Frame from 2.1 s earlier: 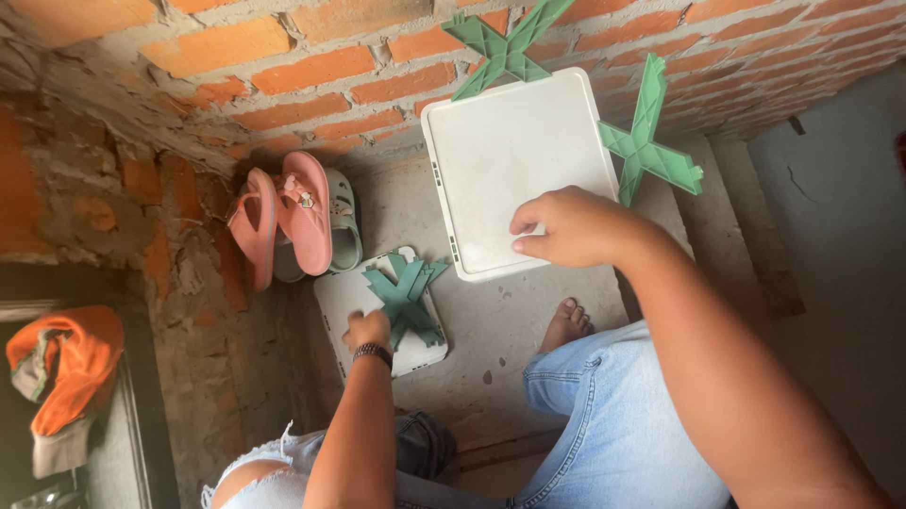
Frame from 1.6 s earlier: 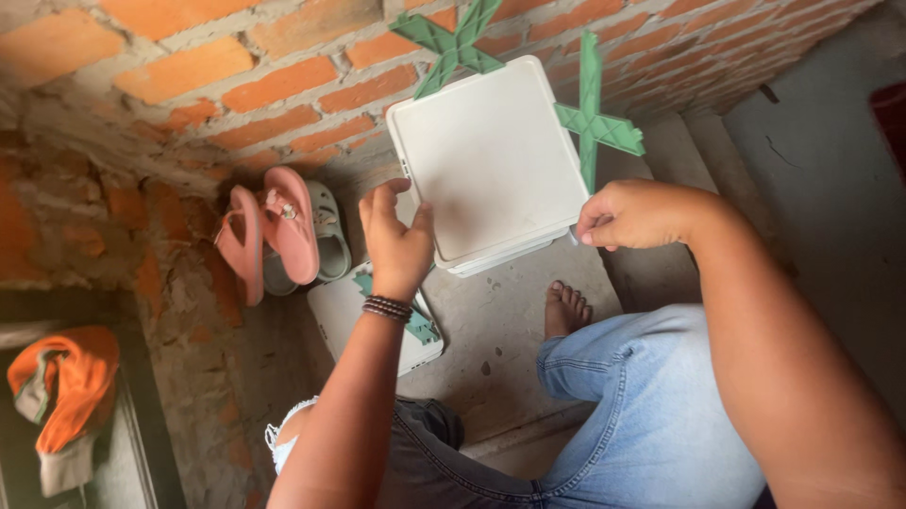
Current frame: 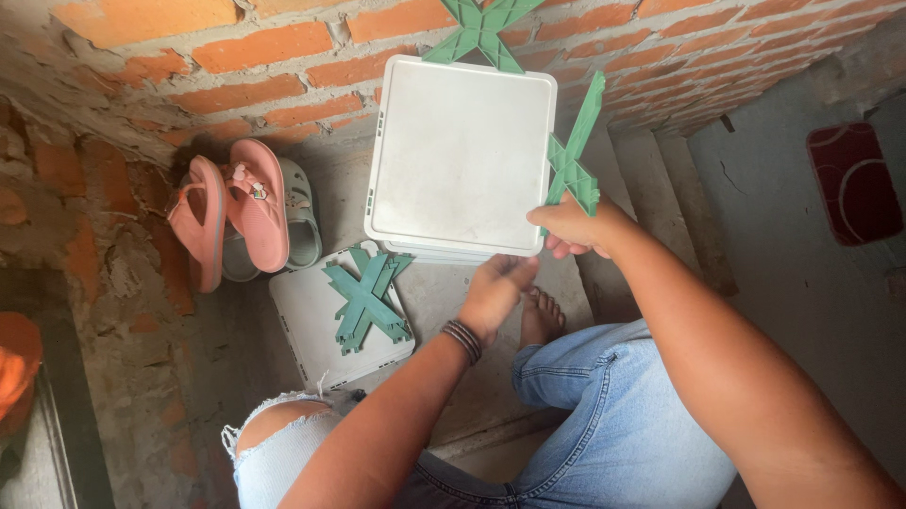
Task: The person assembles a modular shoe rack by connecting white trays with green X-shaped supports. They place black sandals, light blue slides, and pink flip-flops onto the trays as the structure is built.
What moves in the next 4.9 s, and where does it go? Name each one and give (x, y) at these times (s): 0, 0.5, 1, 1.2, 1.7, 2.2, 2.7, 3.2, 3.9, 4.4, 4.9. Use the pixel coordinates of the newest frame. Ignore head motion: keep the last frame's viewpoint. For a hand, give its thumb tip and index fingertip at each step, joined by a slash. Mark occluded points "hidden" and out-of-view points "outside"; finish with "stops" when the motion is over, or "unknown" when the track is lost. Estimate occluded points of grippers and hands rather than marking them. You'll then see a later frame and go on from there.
green X-shaped support: (569, 167) (565, 177) (569, 174) (572, 170) (580, 165) (580, 159) (576, 158) (583, 161) (568, 172) (576, 172) (390, 208)
left hand: (538, 260)/(535, 268) (529, 245)/(532, 239) (535, 247)/(539, 247) (535, 247)/(538, 243) (539, 248)/(546, 251) (561, 341)/(558, 335) (513, 206)/(520, 169) (555, 169)/(565, 139) (551, 170)/(561, 125) (563, 165)/(566, 123) (438, 185)/(422, 170)
right hand: (534, 215)/(551, 227) (533, 225)/(535, 234) (535, 226)/(534, 233) (538, 225)/(536, 229) (538, 220)/(546, 214) (580, 184)/(575, 178) (552, 161)/(550, 142) (558, 156)/(547, 145) (557, 134)/(547, 144) (559, 129)/(549, 144) (569, 132)/(561, 139)

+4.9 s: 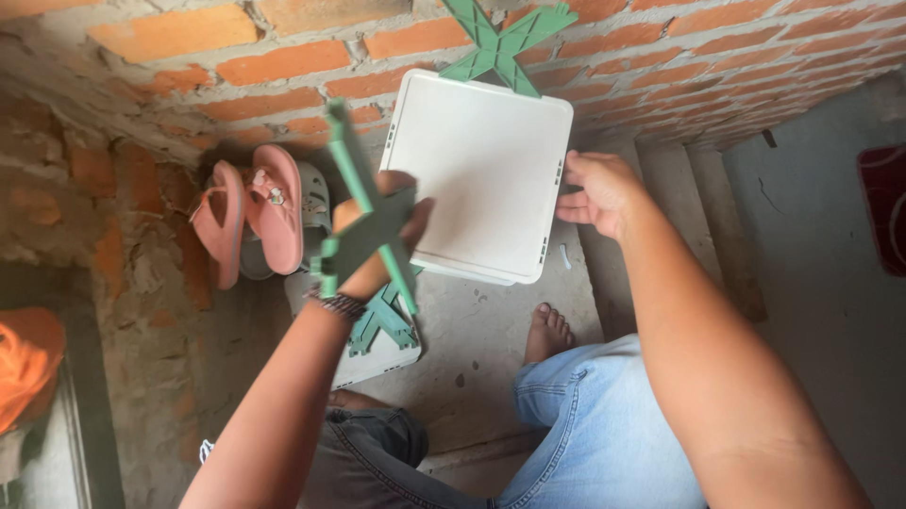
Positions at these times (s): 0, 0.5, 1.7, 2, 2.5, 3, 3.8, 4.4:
white tray shoe rack: (476, 175) (472, 166) (490, 167) (492, 167) (489, 168) stops
green X-shaped support: (371, 229) (273, 270) (316, 287) (353, 311) (322, 301) (378, 306) (367, 319) (367, 319)
left hand: (430, 204)/(414, 190) (374, 274)/(360, 250) (307, 324)/(304, 305) (314, 345)/(315, 329) (341, 322)/(344, 326) (404, 326)/(411, 322) (368, 290)/(354, 275) (394, 231)/(376, 210)
right hand: (569, 154)/(564, 160) (562, 169)/(564, 167) (566, 176)/(573, 172) (566, 176)/(571, 175) (560, 173)/(564, 175) stops

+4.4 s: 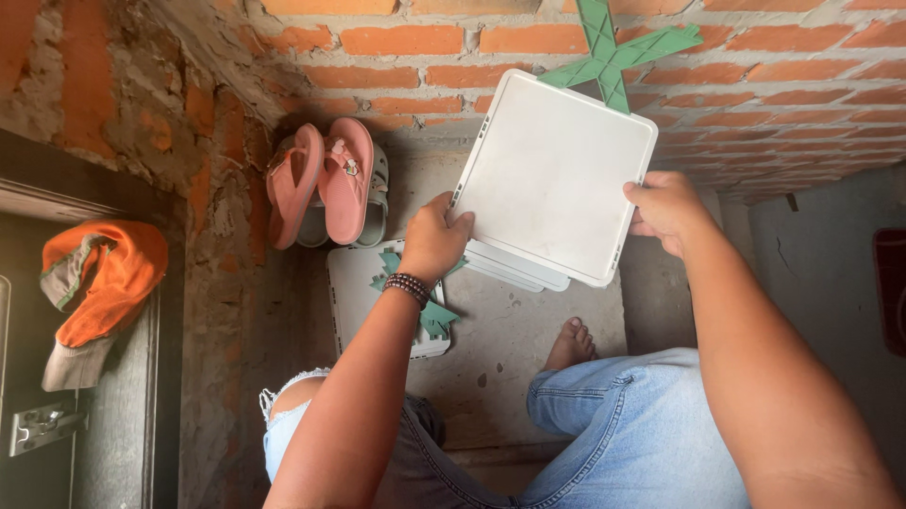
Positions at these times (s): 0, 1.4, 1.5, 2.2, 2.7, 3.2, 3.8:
white tray shoe rack: (553, 177) (590, 216) (589, 214) (585, 228) (582, 223) (586, 218) (585, 232)
left hand: (469, 217)/(452, 197) (498, 253)/(490, 231) (507, 255)/(493, 224) (515, 273)/(503, 246) (514, 279)/(497, 233) (509, 263)/(492, 223) (520, 147)/(518, 150)
right hand: (626, 186)/(620, 186) (654, 190)/(654, 186) (652, 190)/(653, 186) (650, 197)/(659, 190) (563, 158)/(570, 149) (537, 128)/(548, 139) (532, 135)/(548, 150)

